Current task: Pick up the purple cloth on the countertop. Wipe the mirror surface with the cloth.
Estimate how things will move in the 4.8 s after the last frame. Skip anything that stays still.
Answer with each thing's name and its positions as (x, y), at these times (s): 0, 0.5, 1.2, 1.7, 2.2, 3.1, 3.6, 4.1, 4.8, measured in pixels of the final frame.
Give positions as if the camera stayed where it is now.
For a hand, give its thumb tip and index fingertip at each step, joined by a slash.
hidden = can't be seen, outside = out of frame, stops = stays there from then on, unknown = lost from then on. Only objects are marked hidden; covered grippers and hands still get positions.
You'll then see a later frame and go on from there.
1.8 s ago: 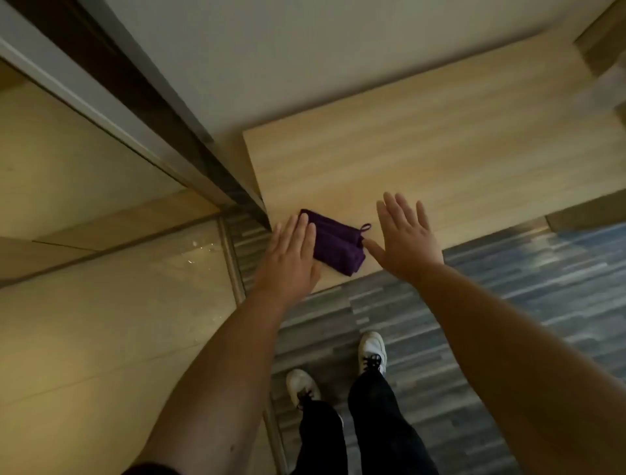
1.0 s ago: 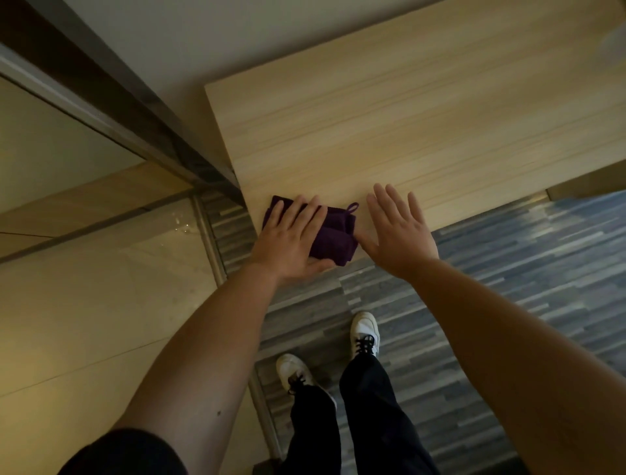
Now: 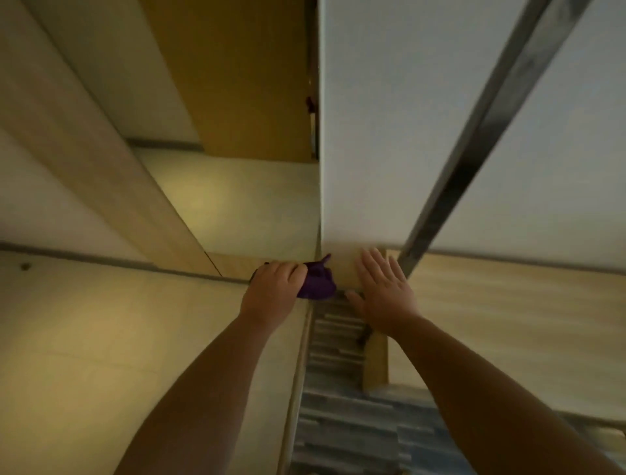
purple cloth: (301, 279) (166, 59) outside hidden hidden outside hidden hidden outside
left hand: (287, 292)/(296, 273) (164, 83)/(159, 49) outside unknown
right hand: (346, 286)/(356, 249) (255, 49)/outside outside unknown

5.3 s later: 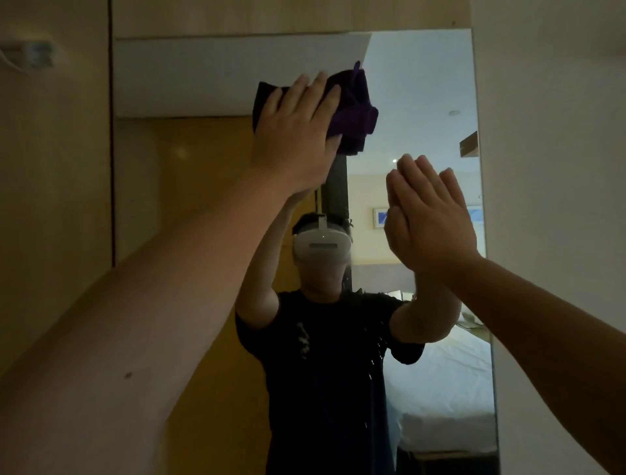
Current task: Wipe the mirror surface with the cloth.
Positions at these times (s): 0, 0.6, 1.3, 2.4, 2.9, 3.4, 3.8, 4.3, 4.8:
purple cloth: (321, 111) (353, 333) (384, 122) (430, 72) (458, 299) (417, 305) (196, 293) (142, 320) outside
left hand: (338, 131)/(328, 89) (348, 344)/(362, 312) (402, 143)/(395, 100) (447, 81)/(439, 39) (467, 321)/(472, 281) (412, 310)/(429, 284) (186, 296)/(200, 265) (149, 331)/(149, 293) outside/(189, 456)
right hand: (396, 203)/(394, 170) (400, 211)/(403, 179) (454, 207)/(458, 170) (499, 195)/(509, 159) (502, 195)/(505, 162) (503, 193)/(505, 164) (312, 282)/(319, 240) (230, 369)/(240, 321) (230, 366)/(240, 320)

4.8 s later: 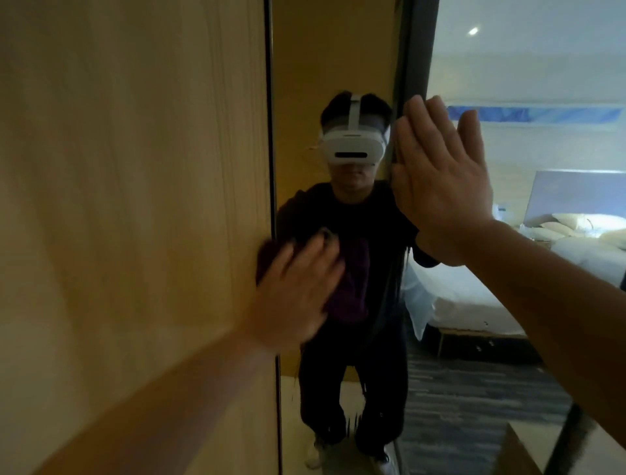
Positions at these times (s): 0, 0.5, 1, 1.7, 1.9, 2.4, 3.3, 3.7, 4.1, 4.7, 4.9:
purple cloth: (318, 276) (321, 300) (424, 115) (414, 266) (496, 64) (475, 304) (609, 39) (517, 329) (600, 221) (618, 310) (587, 372)
left hand: (325, 299)/(337, 252) (321, 296)/(342, 277) (439, 145)/(445, 95) (410, 262)/(431, 238) (491, 94)/(510, 29) (473, 317)/(499, 286) (622, 74)/outside (522, 340)/(545, 312) (593, 219)/(621, 189) outside (605, 388)/(618, 358)
right hand: (401, 158)/(409, 112) (441, 141)/(452, 88) (552, 127)/(570, 80) (546, 149)/(566, 100) (609, 128)/outside (621, 146)/outside outside outside outside outside outside

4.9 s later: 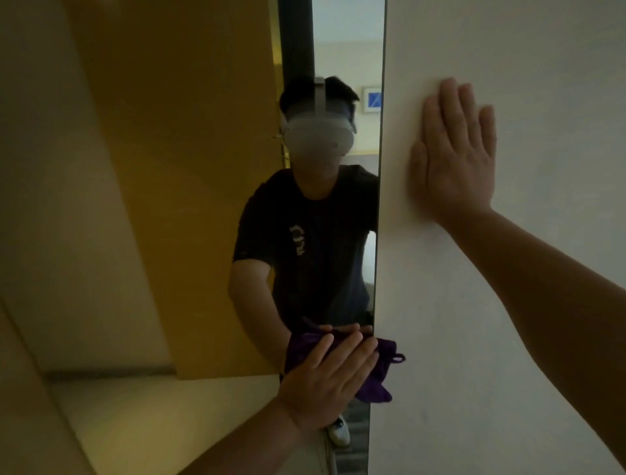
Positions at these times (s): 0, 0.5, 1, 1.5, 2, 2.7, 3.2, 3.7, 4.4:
purple cloth: (344, 362) (305, 338) (92, 355) (45, 367) (46, 448) (104, 372) outside (127, 323) outside
left hand: (357, 375)/(371, 345) (314, 335)/(329, 314) (94, 354)/(111, 324) (42, 367)/(48, 340) outside/(61, 406) (131, 387)/(117, 356) outside (130, 334)/(123, 302) outside/(218, 469)
right hand: (420, 137)/(440, 90) (401, 213)/(414, 174) (199, 318)/(207, 260) (150, 387)/(159, 338) (176, 385)/(189, 348) (180, 383)/(194, 347) (184, 394)/(193, 360) (242, 391)/(256, 353) (244, 394)/(258, 355)

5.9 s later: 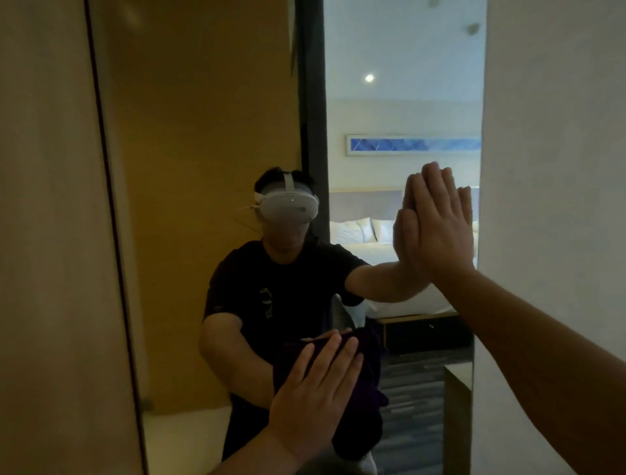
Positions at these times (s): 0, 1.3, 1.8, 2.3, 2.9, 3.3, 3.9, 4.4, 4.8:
purple cloth: (333, 372) (393, 340) (428, 96) (444, 383) (438, 401) outside (192, 360) outside outside
left hand: (343, 377)/(350, 350) (399, 347)/(410, 316) (444, 107)/(443, 63) (457, 394)/(461, 364) (444, 401)/(450, 379) outside/(302, 444) (208, 365)/(203, 341) outside outside
right hand: (411, 204)/(420, 172) (453, 211)/(454, 180) (495, 201)/(513, 168) (494, 219)/(505, 187) (509, 276)/(508, 243) (334, 393)/(329, 350) (276, 385)/(281, 344) stops

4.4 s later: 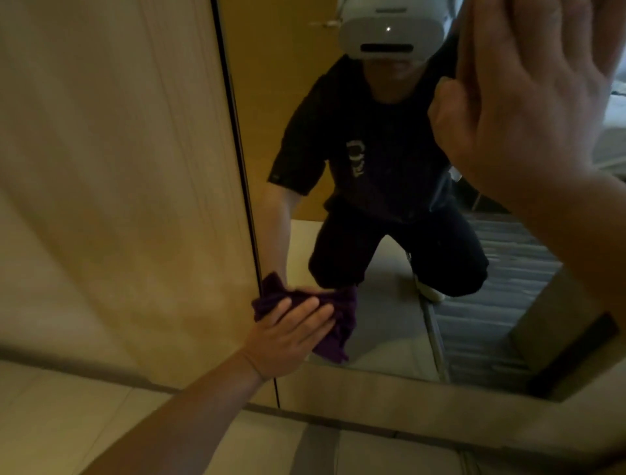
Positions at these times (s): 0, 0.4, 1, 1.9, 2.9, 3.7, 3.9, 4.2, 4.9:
purple cloth: (311, 318) (310, 315) (384, 174) (449, 167) (411, 359) (446, 360) (432, 379) (534, 332) (518, 345)
left hand: (312, 328)/(334, 307) (315, 317)/(331, 299) (398, 187)/(418, 144) (444, 171)/(474, 130) (412, 367)/(431, 348) (439, 373)/(470, 355) (434, 393)/(458, 373) (539, 329)/(555, 309) (516, 358)/(548, 340)
right hand: (460, 68)/outside (459, 68)/outside (473, 217)/(497, 165) (534, 214)/(550, 161) (578, 204)/(605, 148) outside outside outside outside

